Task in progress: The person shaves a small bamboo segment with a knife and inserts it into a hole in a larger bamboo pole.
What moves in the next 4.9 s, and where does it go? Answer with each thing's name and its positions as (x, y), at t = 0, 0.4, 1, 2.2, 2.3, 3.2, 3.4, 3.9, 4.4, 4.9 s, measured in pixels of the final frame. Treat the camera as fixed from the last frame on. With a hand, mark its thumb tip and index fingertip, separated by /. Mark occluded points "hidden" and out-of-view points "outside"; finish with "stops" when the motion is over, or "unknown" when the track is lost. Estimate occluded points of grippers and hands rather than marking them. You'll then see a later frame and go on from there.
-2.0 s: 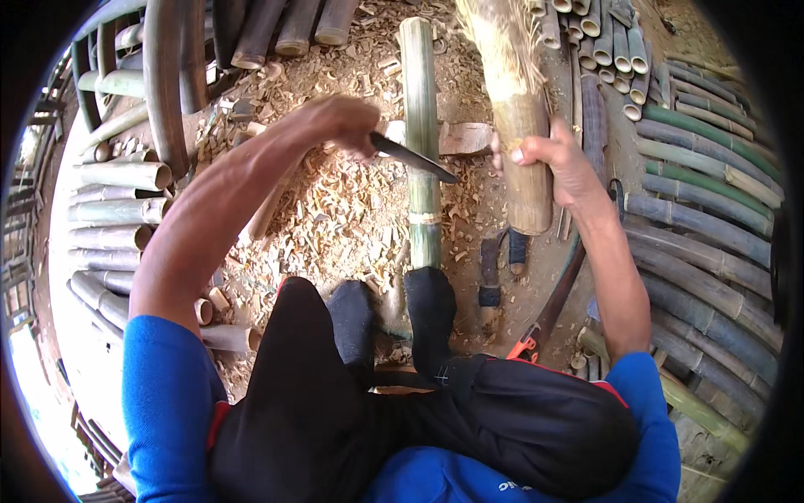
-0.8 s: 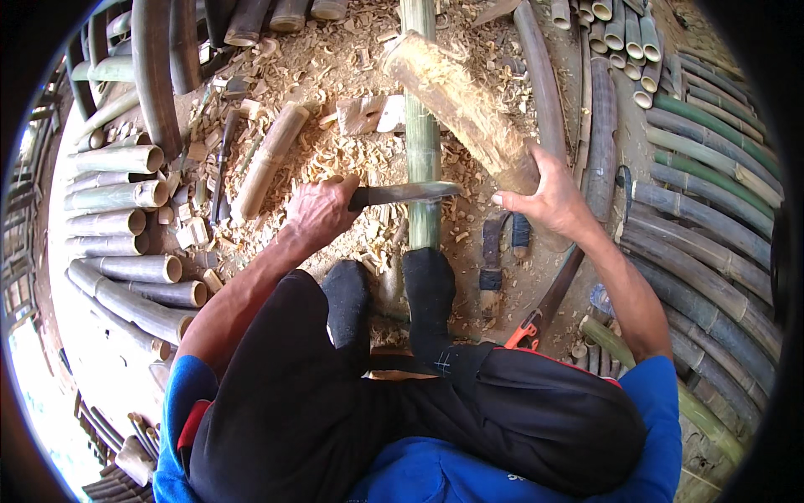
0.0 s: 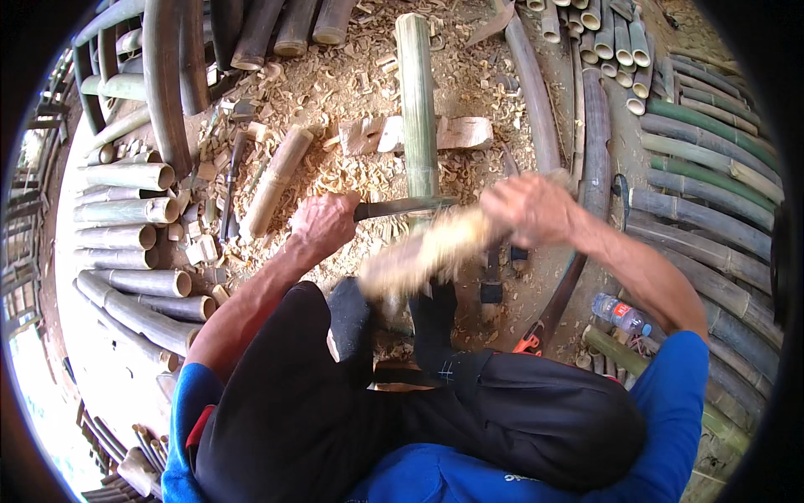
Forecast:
long dark machete knife: (389, 207) (404, 208) (416, 200) (370, 85) (376, 97) (389, 160) (393, 154) (400, 156) (382, 161) (399, 198)
frayed wooden club mallet: (455, 239) (465, 320) (490, 325) (512, 88) (530, 81) (449, 155) (487, 89) (454, 89) (420, 154) (521, 109)
left hand: (350, 211)/(349, 211) (358, 213)/(357, 211) (362, 205)/(362, 205) (358, 119)/(355, 123) (363, 125)/(356, 129) (380, 166)/(349, 169) (376, 165)/(348, 167) (381, 169)/(350, 171) (380, 170)/(355, 176) (371, 205)/(361, 193)
right hand: (505, 228)/(500, 216) (504, 227)/(499, 227) (512, 223)/(512, 222) (521, 199)/(534, 151) (526, 195)/(538, 146) (490, 211)/(492, 173) (484, 167)/(496, 120) (469, 160)/(484, 119) (442, 198)/(459, 158) (513, 142)/(497, 115)

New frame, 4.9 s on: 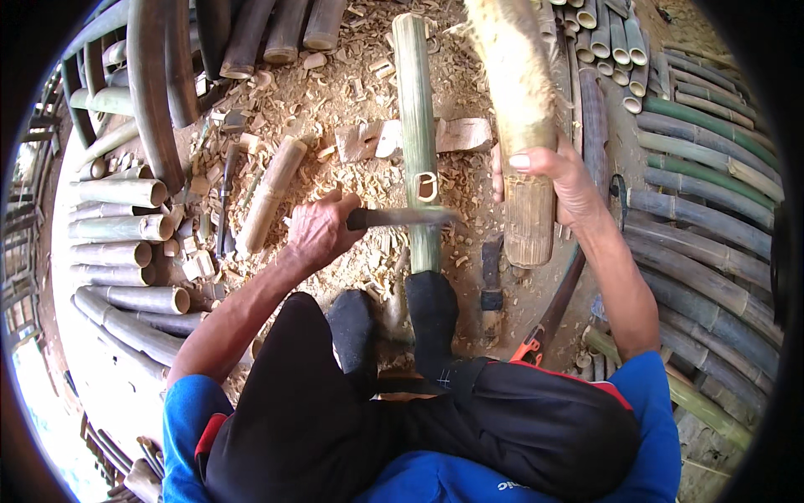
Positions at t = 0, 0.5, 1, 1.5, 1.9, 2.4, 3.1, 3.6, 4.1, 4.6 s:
long dark machete knife: (392, 218) (386, 207) (395, 204) (393, 189) (391, 176) (388, 172) (362, 193) (293, 115) (283, 128) (283, 128)
frayed wooden club mallet: (523, 126) (458, 210) (459, 263) (446, 183) (501, 102) (458, 115) (430, 181) (497, 168) (542, 248) (540, 244)
left hand: (363, 226)/(351, 215) (341, 209)/(341, 211) (343, 208)/(343, 204) (358, 204)/(353, 195) (375, 191)/(348, 190) (369, 189)/(344, 186) (362, 208)/(342, 207) (269, 148)/(252, 135) (283, 253)/(289, 247) (346, 471)/(361, 464)
right hand: (516, 166)/(496, 131) (493, 203)/(477, 176) (486, 202)/(476, 198) (502, 166)/(494, 149) (502, 171)/(513, 112) (471, 201)/(480, 146) (451, 238)/(456, 179) (489, 240)/(498, 188) (525, 315)/(547, 295) (536, 376)/(552, 361)

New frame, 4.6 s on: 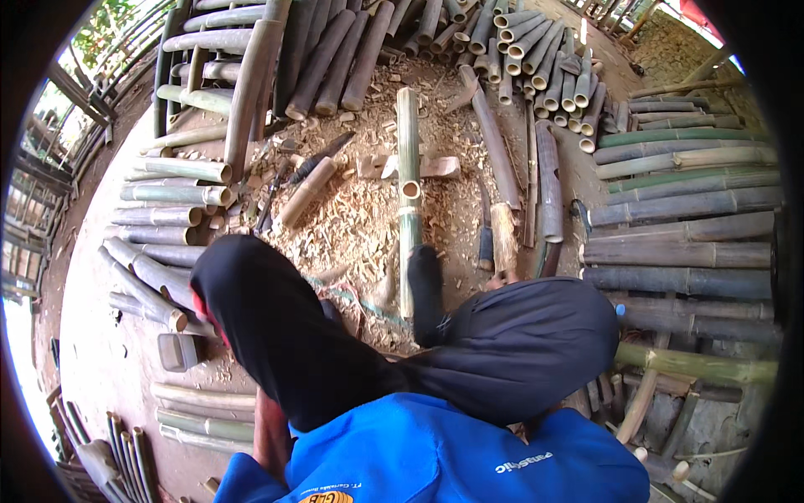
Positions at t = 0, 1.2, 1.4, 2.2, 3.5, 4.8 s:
carving knife with wrapped wooden handle: hidden hidden hidden (452, 252) (395, 244) (400, 246)
left hand: (324, 337)/(339, 341) (424, 180)/(444, 166) (420, 154)/(435, 132) (402, 171)/(420, 148) (403, 179)/(392, 183) (406, 187)/(392, 190)
right hand: (492, 291)/(503, 279) (426, 181)/(428, 182) (418, 157)/(418, 154) (396, 181)/(397, 178) (399, 156)/(397, 163) (403, 160)/(401, 167)

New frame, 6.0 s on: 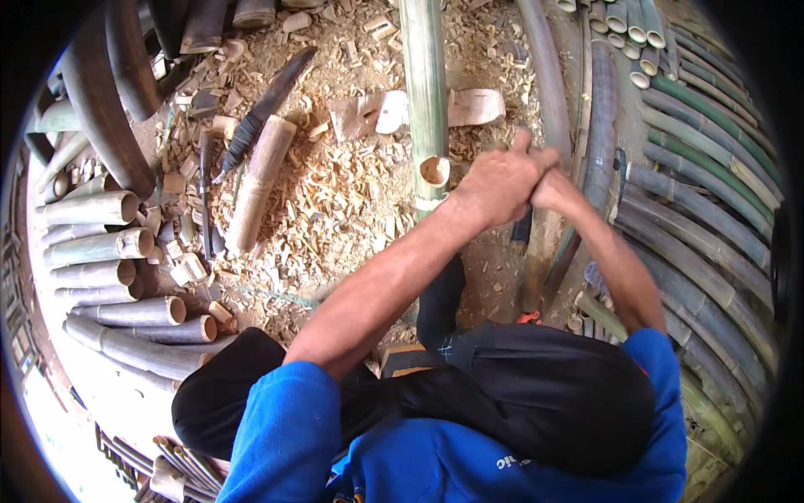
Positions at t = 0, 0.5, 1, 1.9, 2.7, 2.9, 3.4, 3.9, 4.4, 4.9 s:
carving knife with wrapped wooden handle: hidden (524, 110) (533, 240) (490, 230) (490, 230) (490, 230) (490, 230) (482, 243) (404, 252) (418, 252)
short tan bamboo segment: (260, 184) (260, 184) (260, 184) (288, 170) (491, 175) (503, 193) (498, 210) (326, 183) (286, 166) (286, 166)
left hand: (507, 198)/(544, 163) (481, 157)/(451, 86) (485, 238)/(516, 166) (303, 303)/(274, 277) (562, 369)/(577, 330) (555, 368)/(573, 338) (538, 369)/(564, 331) (393, 290)/(328, 263) (410, 283)/(406, 269) (449, 274)/(433, 260)
right hand: (500, 180)/(497, 168) (460, 139)/(461, 137) (467, 227)/(457, 200) (517, 304)/(536, 284) (555, 347)/(580, 334) (554, 350)/(578, 338) (556, 349)/(583, 340) (491, 308)/(506, 276) (475, 206)/(452, 216) (481, 194)/(468, 207)

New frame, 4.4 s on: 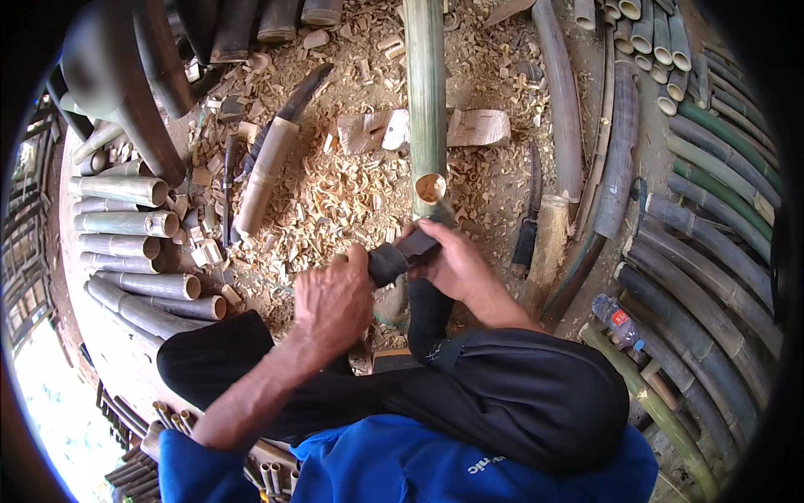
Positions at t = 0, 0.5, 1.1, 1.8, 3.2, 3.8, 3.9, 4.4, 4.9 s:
carving knife with wrapped wooden handle: (392, 260) (406, 262) (391, 259) (369, 191) (440, 258) (442, 222) (443, 214) (445, 187) (471, 276)
left hand: (355, 285)/(350, 272) (394, 282)/(383, 268) (410, 301)/(387, 286) (349, 223)/(348, 210) (412, 346)/(414, 328) (477, 201)/(513, 172) (455, 184)/(484, 139) (455, 205)/(446, 136) (407, 268)/(464, 224)
right hand: (426, 223)/(405, 231) (440, 212)/(426, 223) (413, 221)/(413, 234) (421, 205)/(405, 214) (430, 289)/(417, 279) (479, 190)/(479, 173) (465, 179)/(462, 157) (450, 190)/(441, 176) (400, 257)/(403, 218)

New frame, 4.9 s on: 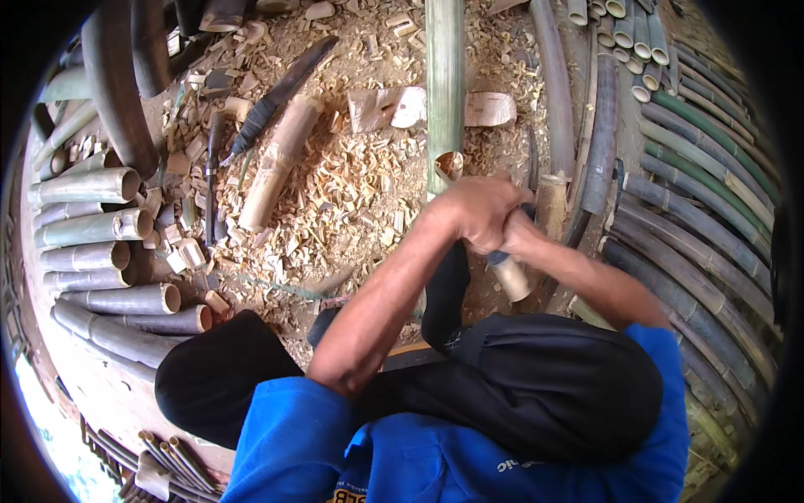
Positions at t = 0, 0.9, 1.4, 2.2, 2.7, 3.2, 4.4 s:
frayed wooden club mallet: (549, 220) (562, 245) (561, 237) (614, 216) (620, 198) (614, 204) (553, 182)
carving knife with wrapped wooden handle: (495, 254) (539, 321) stops
short tan bamboo segment: (279, 162) (368, 196) (514, 250) (559, 260) (558, 277) (571, 301) (523, 274)
left hand: (481, 243)/(530, 197) (447, 357)/(428, 276) (597, 378)/(590, 325) (578, 350)/(613, 316) (567, 356)/(594, 331) (576, 366)/(604, 328) (499, 301)/(488, 294)
right hand: (465, 233)/(462, 192) (569, 323)/(596, 310) (550, 363)/(571, 347) (595, 419)/(633, 374) (607, 453)/(658, 424) (601, 469)/(645, 437) (574, 422)/(617, 398)

